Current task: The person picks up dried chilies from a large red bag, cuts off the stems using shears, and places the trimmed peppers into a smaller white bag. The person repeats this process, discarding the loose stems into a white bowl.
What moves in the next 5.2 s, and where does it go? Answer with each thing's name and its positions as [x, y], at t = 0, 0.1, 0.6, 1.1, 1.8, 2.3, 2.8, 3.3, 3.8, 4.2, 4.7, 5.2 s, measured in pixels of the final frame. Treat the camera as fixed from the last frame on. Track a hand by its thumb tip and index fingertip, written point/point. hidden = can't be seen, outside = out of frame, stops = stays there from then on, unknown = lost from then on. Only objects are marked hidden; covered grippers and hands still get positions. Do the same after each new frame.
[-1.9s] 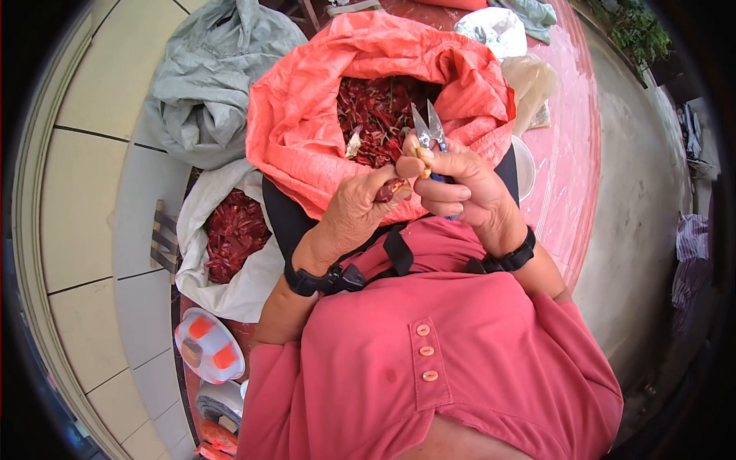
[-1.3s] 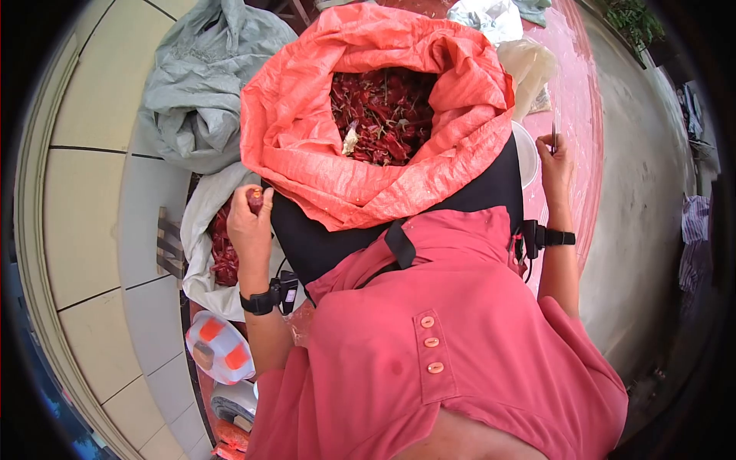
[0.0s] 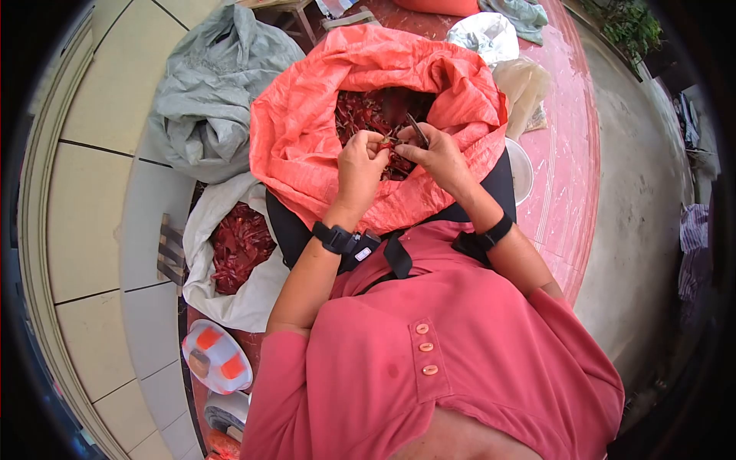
small metal shears: [417, 131] [416, 132] [422, 145] [433, 152] [395, 177] [420, 147] [423, 155] [413, 168] [432, 140] [427, 140] [494, 125] [545, 152]
dried red chili: [385, 146] [382, 151] [384, 166] [399, 175] [378, 170] [397, 174] [390, 179] [382, 168] [400, 159] [397, 154] [351, 171] hidden
pale chili stem: hidden hidden hidden hidden hidden hidden hidden hidden hidden [404, 146] [459, 118] hidden
left hand: [386, 149]/[379, 139] [386, 152]/[382, 141] [385, 166]/[381, 151] [391, 171]/[406, 173] [386, 164]/[384, 169] [400, 181]/[392, 179] [395, 188]/[387, 178] [389, 173]/[394, 180] [399, 164]/[394, 162] [397, 162]/[395, 158] [347, 175]/[358, 169] [236, 208]/[228, 197]
right hand: [401, 148]/[403, 141] [393, 145]/[394, 139] [395, 152]/[394, 152] [407, 161]/[405, 161] [390, 173]/[391, 159] [404, 156]/[401, 163] [399, 164]/[397, 166] [394, 169]/[393, 159] [409, 146]/[410, 150] [411, 139]/[406, 143] [475, 118]/[467, 116] [529, 152]/[528, 145]

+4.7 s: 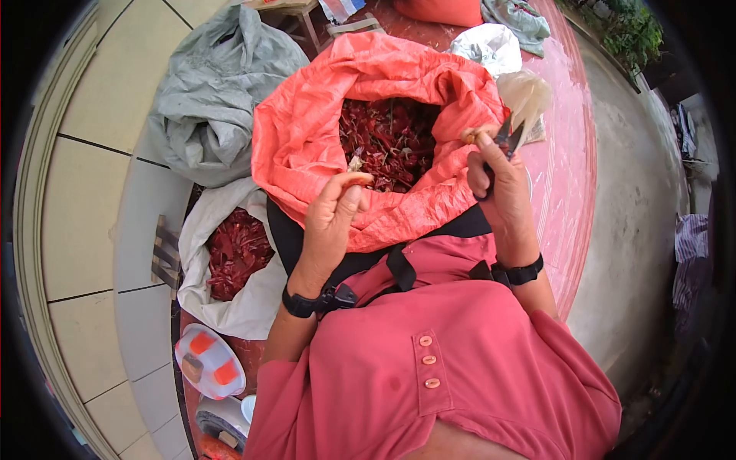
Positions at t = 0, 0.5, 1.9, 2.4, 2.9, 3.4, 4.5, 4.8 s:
small metal shears: [505, 144] [547, 167] [452, 155] [446, 164] [448, 160] [458, 157] [540, 151] [541, 168]
dried red chili: hidden hidden [409, 159] [417, 173] [419, 178] [419, 173] [371, 188] [232, 225]
left hand: [357, 189]/[367, 182] [236, 215]/[229, 204] [413, 168]/[412, 149] [422, 179]/[414, 177] [423, 192]/[413, 187] [416, 170]/[422, 177] [379, 191]/[379, 175] [235, 226]/[229, 213]
right hand: [487, 136]/[479, 134] [531, 167]/[531, 160] [427, 164]/[422, 155] [425, 163]/[429, 164] [430, 163]/[431, 175] [431, 159]/[435, 161] [517, 140]/[517, 138] [525, 167]/[527, 162]

